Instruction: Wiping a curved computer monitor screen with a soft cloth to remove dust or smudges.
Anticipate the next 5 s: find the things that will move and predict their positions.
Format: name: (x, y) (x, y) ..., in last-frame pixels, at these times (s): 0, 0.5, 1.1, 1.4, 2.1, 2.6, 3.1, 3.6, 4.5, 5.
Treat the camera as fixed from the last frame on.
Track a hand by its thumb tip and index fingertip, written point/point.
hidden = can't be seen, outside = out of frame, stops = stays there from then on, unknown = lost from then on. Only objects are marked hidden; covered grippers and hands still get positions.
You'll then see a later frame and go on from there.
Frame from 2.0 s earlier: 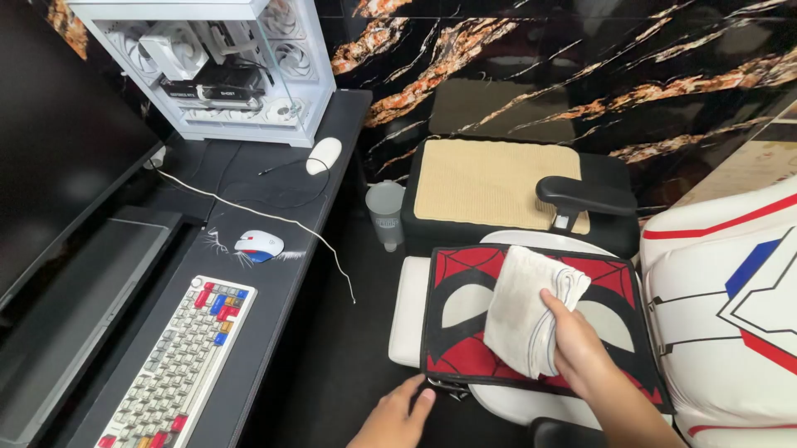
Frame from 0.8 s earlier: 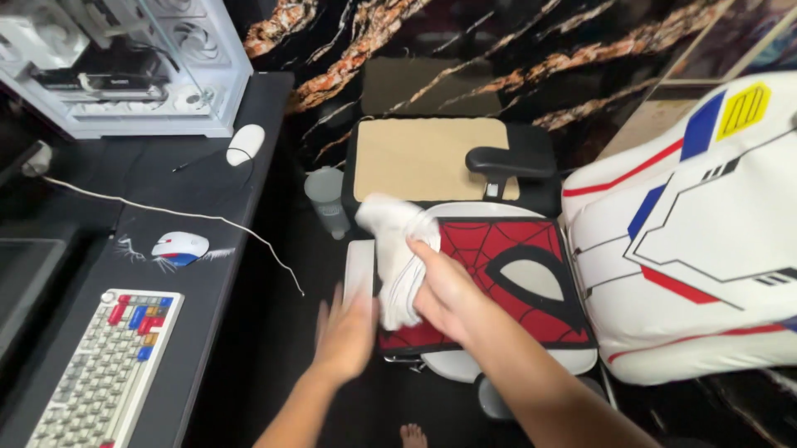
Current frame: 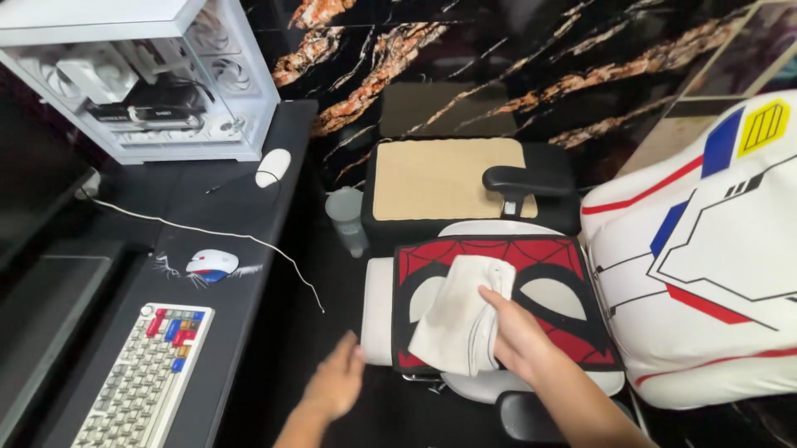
folded white cloth with blue stripes: (463, 314) (421, 310) (220, 335) (75, 293) outside outside outside outside outside outside
left hand: (364, 354)/(348, 350) (354, 310)/(363, 305) (76, 408)/(55, 381) outside unknown
right hand: (481, 286)/(458, 291) (450, 272)/(424, 279) (228, 320)/(216, 311) (61, 282)/(70, 277) outside outside outside outside outside outside

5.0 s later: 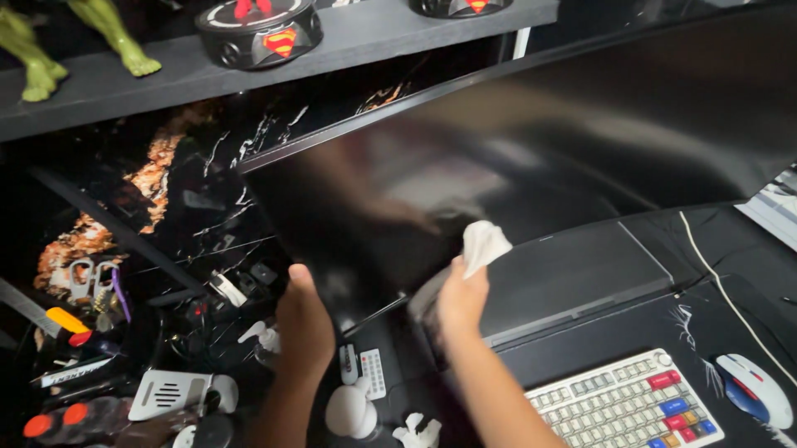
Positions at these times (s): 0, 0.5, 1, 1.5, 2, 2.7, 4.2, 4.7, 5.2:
folded white cloth with blue stripes: (468, 261) (426, 298) (427, 316) (568, 253) (551, 252) (563, 253) (705, 231) (690, 234) (660, 231)
left hand: (297, 268)/(314, 267) (305, 268)/(323, 275) (305, 272)/(273, 248) (648, 159)/(675, 72) (581, 225)/(605, 170) (553, 245)/(575, 199) (713, 127)/(760, 27) (705, 126)/(753, 24) (703, 104)/(731, 14)
right hand: (459, 256)/(466, 245) (435, 281)/(436, 271) (452, 295)/(443, 294) (557, 249)/(562, 252) (538, 255)/(541, 250) (545, 259)/(550, 247) (708, 220)/(702, 224) (680, 229)/(686, 226) (641, 245)/(649, 237)

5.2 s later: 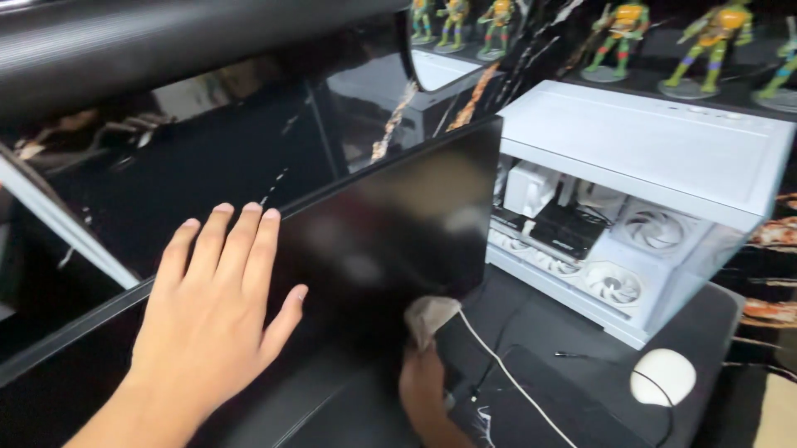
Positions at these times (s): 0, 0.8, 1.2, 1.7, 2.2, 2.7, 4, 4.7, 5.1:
folded white cloth with blue stripes: (428, 320) (466, 398) (550, 300) (503, 143) (519, 154) (518, 234) (409, 235) (459, 180) (452, 186)
left hand: (298, 292)/(265, 209) (320, 271)/(286, 185) (430, 265)/(430, 191) (507, 151)/(475, 114) (504, 144)/(477, 128) (464, 165)/(447, 114) (187, 271)/(168, 291) outside (19, 361)/outside
right hand: (417, 342)/(424, 328) (481, 390)/(478, 375) (576, 279)/(560, 276) (510, 170)/(502, 150) (529, 177)/(516, 164) (522, 238)/(515, 230) (376, 252)/(396, 215) (429, 201)/(455, 158) (423, 209)/(442, 162)

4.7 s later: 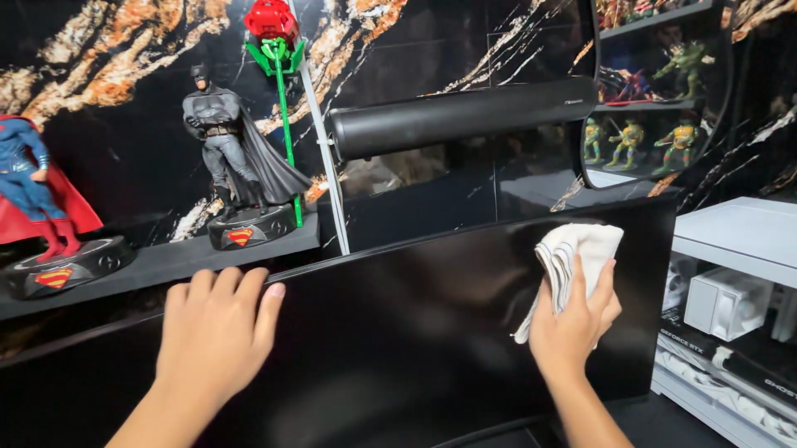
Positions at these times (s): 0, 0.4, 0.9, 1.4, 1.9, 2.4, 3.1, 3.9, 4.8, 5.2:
folded white cloth with blue stripes: (573, 271) (565, 274) (434, 282) (502, 349) (382, 308) (292, 413) outside (309, 439) (529, 395) outside
left hand: (280, 293)/(262, 283) (294, 291)/(272, 296) (270, 293)/(260, 268) (220, 316)/(202, 292) (46, 377)/(30, 343) outside/(19, 421) outside outside (261, 381)/(233, 322) (242, 351)/(215, 303)
right hand: (544, 283)/(571, 252) (536, 288)/(559, 252) (415, 310)/(440, 264) (518, 333)/(516, 306) (349, 337)/(376, 289) unknown

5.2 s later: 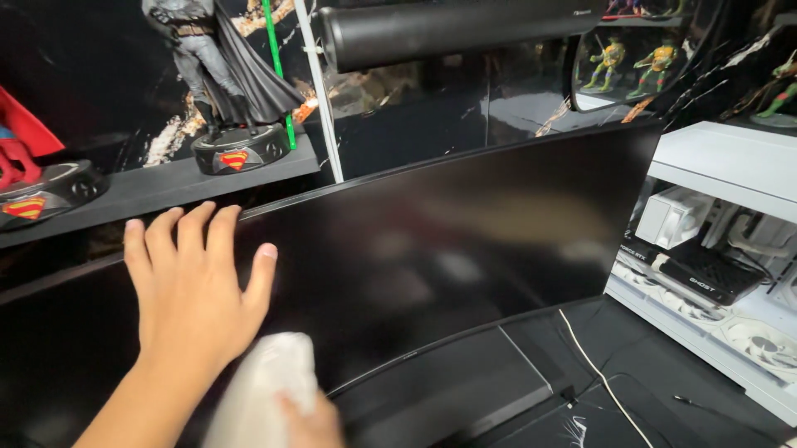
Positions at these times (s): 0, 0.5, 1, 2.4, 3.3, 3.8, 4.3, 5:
folded white cloth with blue stripes: (268, 392) (541, 284) (289, 415) (694, 166) (668, 201) (300, 268) (258, 361) outside
left hand: (271, 255)/(233, 207) (254, 250)/(200, 205) (272, 251)/(224, 199) (358, 190)/(333, 204) (306, 208)/(291, 179) (17, 327)/outside outside outside
right hand: (285, 410)/(296, 384) (518, 299)/(526, 293) (319, 431)/(323, 407) (695, 156)/(710, 134) (652, 202)/(656, 183) (275, 315)/(274, 253) unknown

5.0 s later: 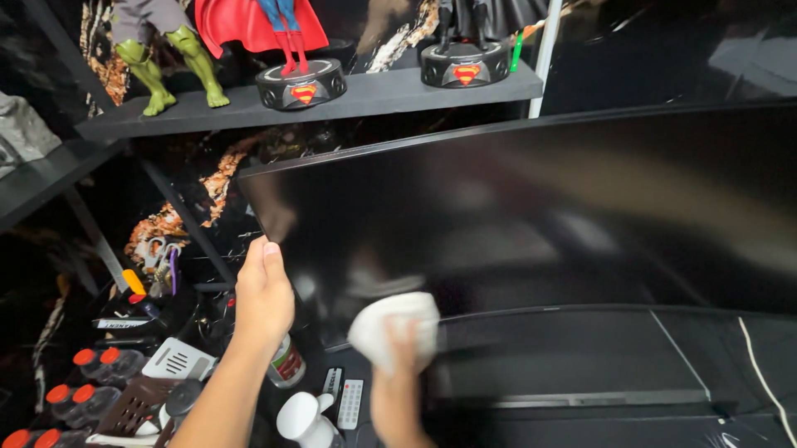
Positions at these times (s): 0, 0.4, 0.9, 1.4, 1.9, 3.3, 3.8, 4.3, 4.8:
folded white cloth with blue stripes: (394, 330) (457, 364) (384, 279) (564, 266) (309, 249) outside (397, 321) (655, 386) (652, 379)
left hand: (271, 245)/(278, 239) (266, 253)/(281, 249) (250, 254)/(271, 254) (245, 219)/(261, 215) (238, 212)/(272, 211) (461, 193)/(449, 141) (440, 200)/(449, 161) (556, 319)/(560, 283) (556, 338)/(559, 295)
right hand: (390, 356)/(397, 321) (490, 369)/(499, 348) (383, 311)/(407, 272) (553, 267)/(573, 234) (302, 285)/(298, 239) (757, 226)/(785, 211) (422, 327)/(415, 295) (682, 369)/(669, 358) (624, 382)/(628, 354)

